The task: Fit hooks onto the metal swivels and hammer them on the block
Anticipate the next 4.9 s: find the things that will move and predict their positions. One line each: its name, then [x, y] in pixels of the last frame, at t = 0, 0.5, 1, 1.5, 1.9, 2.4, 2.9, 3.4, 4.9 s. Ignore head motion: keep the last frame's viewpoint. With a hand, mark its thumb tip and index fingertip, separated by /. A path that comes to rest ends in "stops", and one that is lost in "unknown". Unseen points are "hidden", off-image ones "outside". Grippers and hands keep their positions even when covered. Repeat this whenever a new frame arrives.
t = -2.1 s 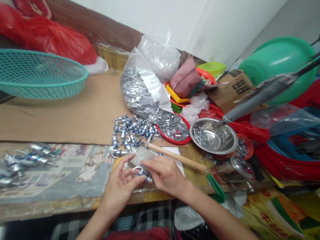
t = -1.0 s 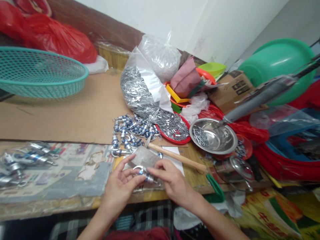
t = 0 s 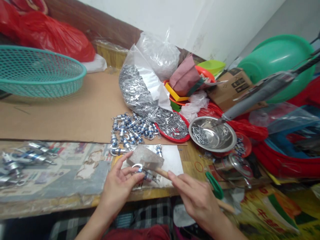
wooden-handled hammer: [173, 177] [172, 163] stops
blue-banded metal swivel: [144, 174] [149, 173] [150, 167] [149, 165] [150, 171] [149, 171] [147, 174] [147, 173] [140, 173]
left hand: [144, 172]/[131, 153] [143, 174]/[143, 174] [143, 170]/[148, 170] [144, 171]/[145, 157] [144, 175]/[150, 174] [141, 175]/[146, 179] [147, 181]/[142, 163] [147, 174]/[136, 156] [146, 175]/[135, 155]
right hand: [179, 185]/[166, 172] [169, 139]/[165, 137] [176, 131]/[172, 133] [156, 166]/[150, 167] [154, 172]/[151, 169] [158, 182]/[147, 182] [150, 183]/[147, 179] [183, 151]/[178, 151] [140, 169]/[143, 170]

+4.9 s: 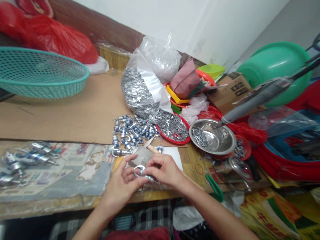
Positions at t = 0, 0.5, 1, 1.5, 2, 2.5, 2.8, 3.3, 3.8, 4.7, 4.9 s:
wooden-handled hammer: [155, 151] [161, 155] [174, 163] [180, 172] [181, 175] [162, 158] [156, 149] stops
blue-banded metal swivel: [144, 174] [145, 173] [145, 174] [146, 174] [144, 175] [70, 149] stops
blue-banded metal swivel: hidden hidden hidden hidden hidden hidden [124, 153] [147, 165] [147, 172] [151, 171] [147, 170]
right hand: [143, 170]/[145, 171] [161, 154]/[157, 153] [177, 172]/[172, 161] [190, 191]/[180, 177] [187, 186]/[181, 172] [166, 156]/[163, 153] [161, 151]/[159, 146] [158, 164]/[152, 150] [175, 117]/[177, 115] [164, 144]/[161, 143] [150, 168]/[147, 166]

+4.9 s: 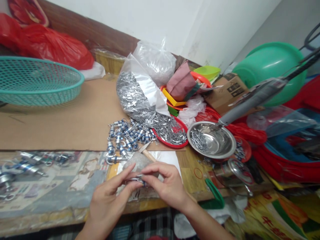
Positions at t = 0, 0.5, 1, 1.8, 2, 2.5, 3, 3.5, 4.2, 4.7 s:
wooden-handled hammer: [151, 157] [151, 157] [151, 157] [151, 157] [151, 157] [151, 157] [151, 157] [151, 157] [151, 157] [165, 168]
blue-banded metal swivel: [141, 179] [141, 188] [143, 191] [143, 182] [141, 183] stops
left hand: [138, 180]/[135, 163] [136, 183]/[139, 181] [139, 183]/[141, 183] [140, 180]/[132, 163] [137, 180]/[128, 164] stops
right hand: [144, 177]/[140, 175] [147, 200]/[141, 191] [143, 196]/[142, 188] [175, 135]/[171, 132] [174, 131]/[171, 129] [143, 177]/[137, 181] [143, 169]/[135, 170] [144, 179]/[139, 182] [151, 167]/[148, 165] [164, 177]/[162, 164]

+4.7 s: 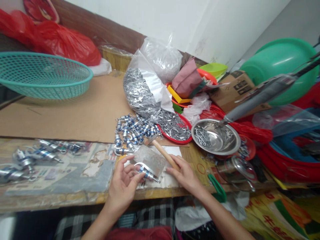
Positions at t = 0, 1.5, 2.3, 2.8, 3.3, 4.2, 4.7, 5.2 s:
wooden-handled hammer: [170, 160] [178, 165] stops
blue-banded metal swivel: [146, 173] [150, 175] [148, 176] [144, 178] [143, 180] [146, 172] [144, 172] [146, 174]
left hand: [144, 171]/[134, 157] [144, 173]/[145, 171] [143, 177]/[148, 174] [141, 174]/[144, 178] [142, 172]/[142, 171] [143, 167]/[130, 153] [143, 169]/[132, 154] [143, 169]/[132, 154]
right hand: [169, 169]/[166, 157] [174, 129]/[172, 131] [153, 180]/[149, 175] [149, 184]/[143, 180] [146, 183]/[143, 179] [180, 126]/[177, 122] [148, 164]/[145, 161] [144, 167]/[141, 169]

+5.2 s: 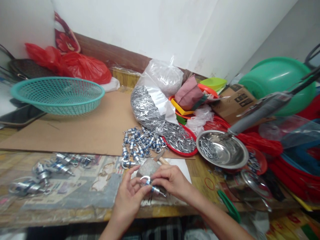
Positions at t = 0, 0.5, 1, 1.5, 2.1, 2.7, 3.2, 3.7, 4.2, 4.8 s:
wooden-handled hammer: [164, 162] [164, 162] [164, 162] [174, 171] [183, 181] [184, 174] [189, 183] stops
blue-banded metal swivel: [154, 189] [154, 188] [153, 187] [154, 188] [153, 187] [154, 187] [153, 193] [154, 191] [152, 194] [157, 197]
left hand: [151, 183]/[139, 167] [151, 184]/[139, 167] [152, 184]/[139, 167] [151, 184]/[139, 168] [151, 184]/[138, 168] [151, 187]/[150, 186] [146, 192]/[149, 190] [149, 193]/[149, 178] [152, 195]/[148, 173] [152, 193]/[153, 193]
right hand: [151, 181]/[148, 183] [146, 179]/[145, 182] [157, 175]/[156, 176] [173, 172]/[172, 165] [191, 200]/[183, 183] [183, 180]/[180, 170] [181, 139]/[180, 140] [183, 141]/[180, 140] [158, 189]/[154, 194] [162, 208]/[159, 198]

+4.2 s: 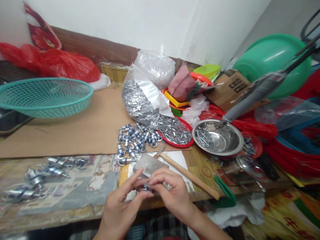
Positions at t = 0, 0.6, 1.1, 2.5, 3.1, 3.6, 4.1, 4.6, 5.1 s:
wooden-handled hammer: [186, 173] [186, 173] [186, 173] [186, 173] [179, 167] [182, 187] [189, 170] [182, 165] [183, 164]
blue-banded metal swivel: [146, 187] [151, 191] [151, 185] [146, 179] [148, 181] [151, 181] [45, 168] hidden hidden
left hand: [147, 189]/[142, 168] [146, 187]/[147, 187] [149, 184]/[146, 174] [152, 183]/[138, 160] [152, 183]/[138, 161] [152, 183]/[137, 161] [67, 166]/[52, 159] [57, 163]/[59, 154] [127, 124]/[126, 119]
right hand: [153, 183]/[148, 188] [156, 200]/[152, 191] [154, 193]/[150, 189] [153, 180]/[145, 180] [177, 168]/[176, 163] [181, 190]/[170, 175] [188, 171]/[187, 162] [186, 164]/[184, 158] [173, 131]/[172, 131]

